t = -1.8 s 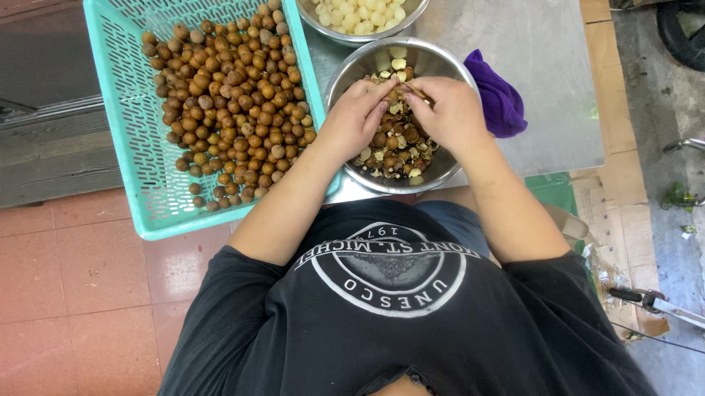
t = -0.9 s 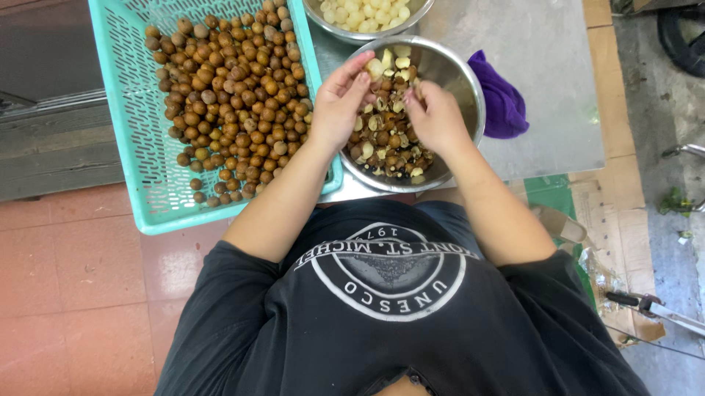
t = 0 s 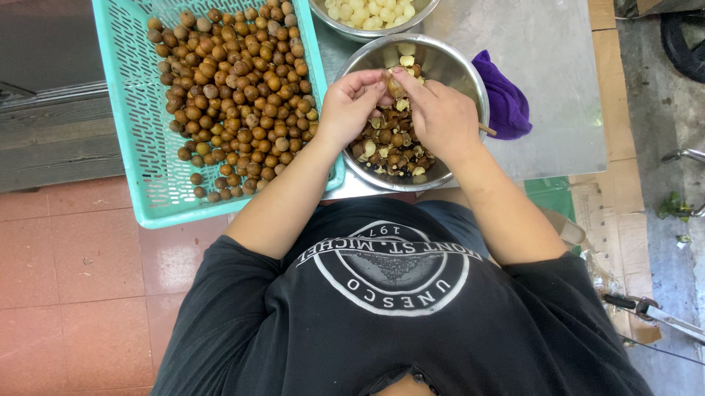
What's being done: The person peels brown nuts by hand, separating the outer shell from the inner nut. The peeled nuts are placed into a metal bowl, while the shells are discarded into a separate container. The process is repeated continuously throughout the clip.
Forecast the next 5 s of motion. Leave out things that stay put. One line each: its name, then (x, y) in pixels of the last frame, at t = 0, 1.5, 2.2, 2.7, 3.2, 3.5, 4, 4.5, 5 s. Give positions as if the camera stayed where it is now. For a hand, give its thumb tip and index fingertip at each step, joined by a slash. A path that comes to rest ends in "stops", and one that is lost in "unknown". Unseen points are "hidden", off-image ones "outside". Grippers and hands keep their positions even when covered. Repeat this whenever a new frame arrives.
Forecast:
thin wooden-handled pitting tool: (480, 126) hidden (445, 102) (420, 115) (431, 127) (427, 122) (431, 124) (465, 130) (513, 139)
round longan fruit: hidden hidden hidden hidden hidden hidden hidden (263, 51) (397, 77)
left hand: (381, 87)/(387, 77) (341, 91)/(337, 69) (229, 153)/(234, 138) (301, 172)/(314, 159) unknown
right hand: (415, 101)/(396, 71) (454, 24)/(454, 24) (444, 112)/(448, 71) (416, 129)/(416, 86) (427, 138)/(430, 97) (426, 139)/(428, 96) (431, 140)/(434, 99) (423, 136)/(412, 117) (423, 105)/(410, 68)

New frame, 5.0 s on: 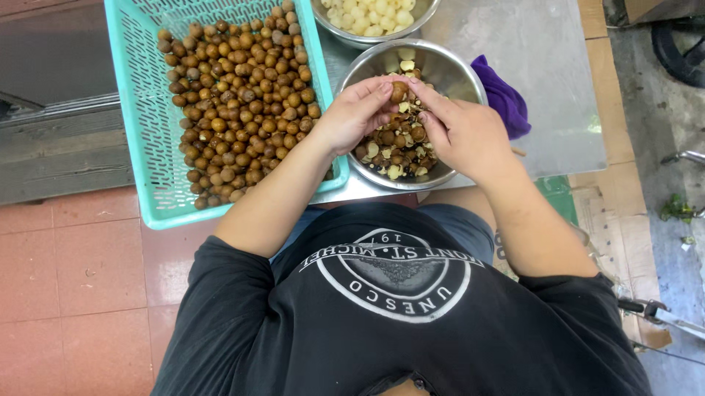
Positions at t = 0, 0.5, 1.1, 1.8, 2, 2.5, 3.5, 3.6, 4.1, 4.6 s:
thin wooden-handled pitting tool: (513, 151) (517, 149) (469, 125) (426, 104) (435, 109) (437, 105) (455, 138) (455, 138) (423, 118) (509, 155)
round longan fruit: (399, 91) (409, 94) (411, 108) (411, 92) (404, 84) (408, 92) (405, 106) (402, 107) (410, 112) (408, 122)
left hand: (390, 87)/(408, 80) (401, 89)/(417, 82) (401, 105)/(419, 99) (402, 100)/(415, 74) (400, 95)/(410, 70) (404, 102)/(412, 81) (397, 103)/(410, 96) (395, 100)/(409, 103) (401, 103)/(409, 104) (406, 104)/(405, 128)
right hand: (424, 119)/(411, 84) (432, 116)/(419, 84) (442, 91)/(435, 74) (435, 116)/(428, 105) (436, 114)/(436, 96) (438, 113)/(444, 99) (424, 120)/(424, 112) (421, 122)/(422, 115) (424, 124)/(425, 116) (423, 135)/(425, 132)

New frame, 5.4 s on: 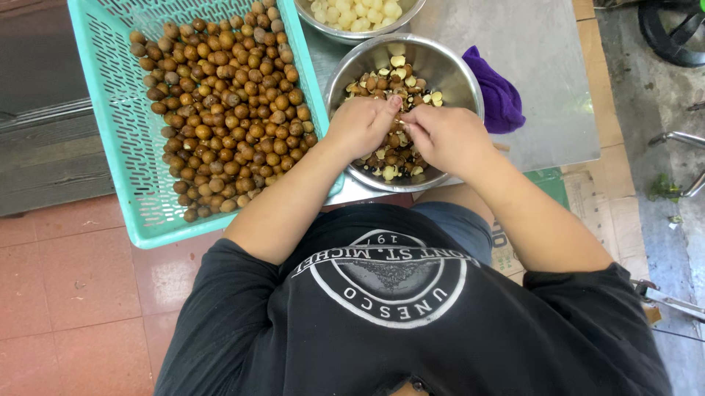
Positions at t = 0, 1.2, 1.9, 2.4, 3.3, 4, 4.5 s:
thin wooden-handled pitting tool: (496, 145) (421, 77) (424, 66) (415, 72) (397, 100) (418, 76) (413, 96)
round longan fruit: hidden hidden (393, 85) (394, 89) (379, 107) (385, 114) (394, 96)
left hand: (396, 98)/(392, 124) (394, 90)/(396, 82) (380, 79)/(392, 72) (385, 82)/(391, 73) (370, 73)/(380, 76) (376, 75)/(386, 83) (386, 92)/(388, 85)
right hand: (407, 126)/(410, 123) (411, 88)/(407, 74) (410, 78)/(412, 74) (396, 86)/(396, 77) (386, 114)/(382, 96) (403, 90)/(394, 83) (393, 108)/(390, 82)

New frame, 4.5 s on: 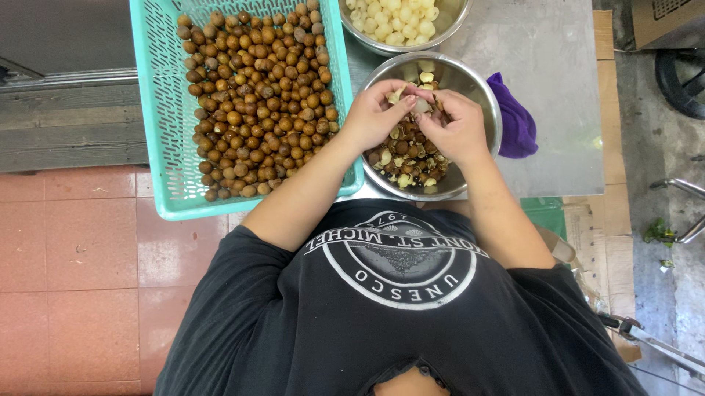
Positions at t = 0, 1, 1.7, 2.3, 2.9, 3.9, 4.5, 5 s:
thin wooden-handled pitting tool: (439, 107) (461, 62) (436, 102) (478, 128) (534, 162) (496, 157) (431, 111) (425, 107)
round longan fruit: hidden hidden hidden (311, 79) (426, 91) (409, 107) (410, 97) (411, 99)
left hand: (413, 99)/(415, 94) (407, 112)/(404, 77) (238, 154)/(238, 134) (305, 96)/(312, 73) (413, 95)/(432, 80) (406, 100)/(416, 101) (406, 101)/(415, 81) (409, 109)/(412, 83)
right hand: (419, 115)/(420, 91) outside (431, 108)/(423, 97) (408, 137)/(395, 120) (445, 122)/(437, 82) (425, 119)/(415, 96) (435, 121)/(433, 111) (430, 116)/(425, 111)

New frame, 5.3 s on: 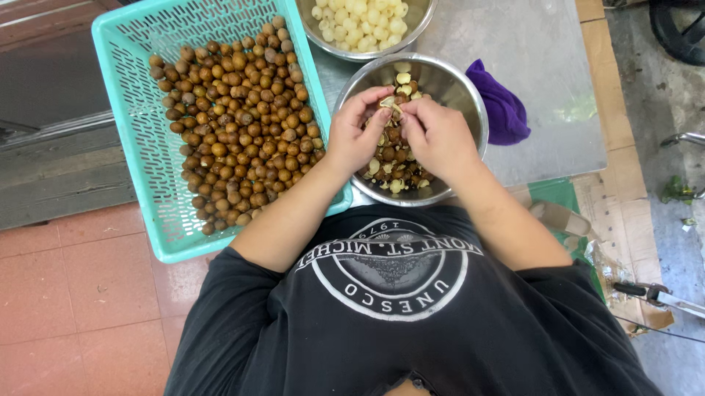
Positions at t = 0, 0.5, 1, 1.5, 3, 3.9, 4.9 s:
thin wooden-handled pitting tool: (400, 111) (398, 113) (399, 113) (486, 136) (425, 97) (414, 81) hidden
left hand: (388, 111)/(388, 90) (383, 105)/(391, 106) (382, 105)/(385, 103) (375, 102)/(381, 121) (391, 114)/(400, 89) (386, 103)/(392, 88) (380, 99)/(383, 89)
right hand: (404, 116)/(404, 111) (400, 119)/(409, 116) (401, 117)/(408, 116) (394, 124)/(406, 119) (416, 113)/(417, 105) (409, 90)/(413, 87) (405, 109)/(389, 80)

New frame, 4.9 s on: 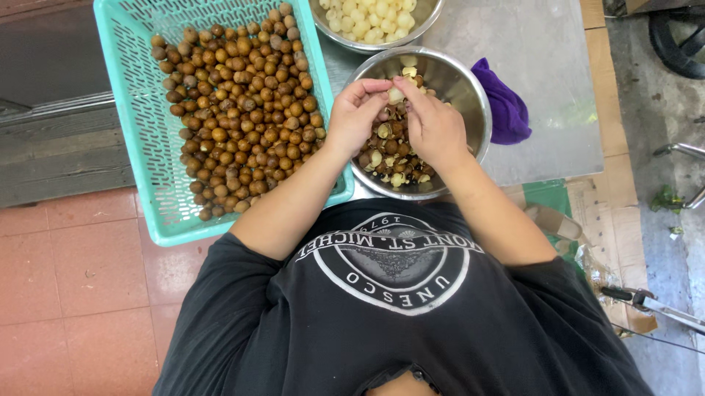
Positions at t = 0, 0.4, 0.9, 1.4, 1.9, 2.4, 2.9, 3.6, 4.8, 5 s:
thin wooden-handled pitting tool: hidden hidden hidden hidden hidden (492, 154) (455, 139) (408, 121) (410, 131) (402, 125)
round longan fruit: (395, 96) (393, 82) hidden hidden hidden hidden hidden hidden hidden hidden
round longan fruit: hidden hidden hidden (228, 101) (362, 104) (375, 113) (389, 132) (379, 113) stops
left hand: (385, 95)/(389, 85) (383, 91)/(389, 82) (212, 117)/(226, 105) (235, 112)/(223, 93) (357, 106)/(369, 90) (375, 117)/(388, 104) (382, 128)/(395, 140) (380, 129)/(378, 100) (372, 121)/(378, 91) (374, 122)/(378, 93)
right hand: (411, 106)/(397, 76) (413, 92)/(408, 62) outside (380, 119)/(365, 101) (387, 133)/(367, 92) (397, 131)/(380, 102) (419, 106)/(411, 90) (394, 127)/(396, 117) (406, 146)/(414, 125) (409, 137)/(408, 125)

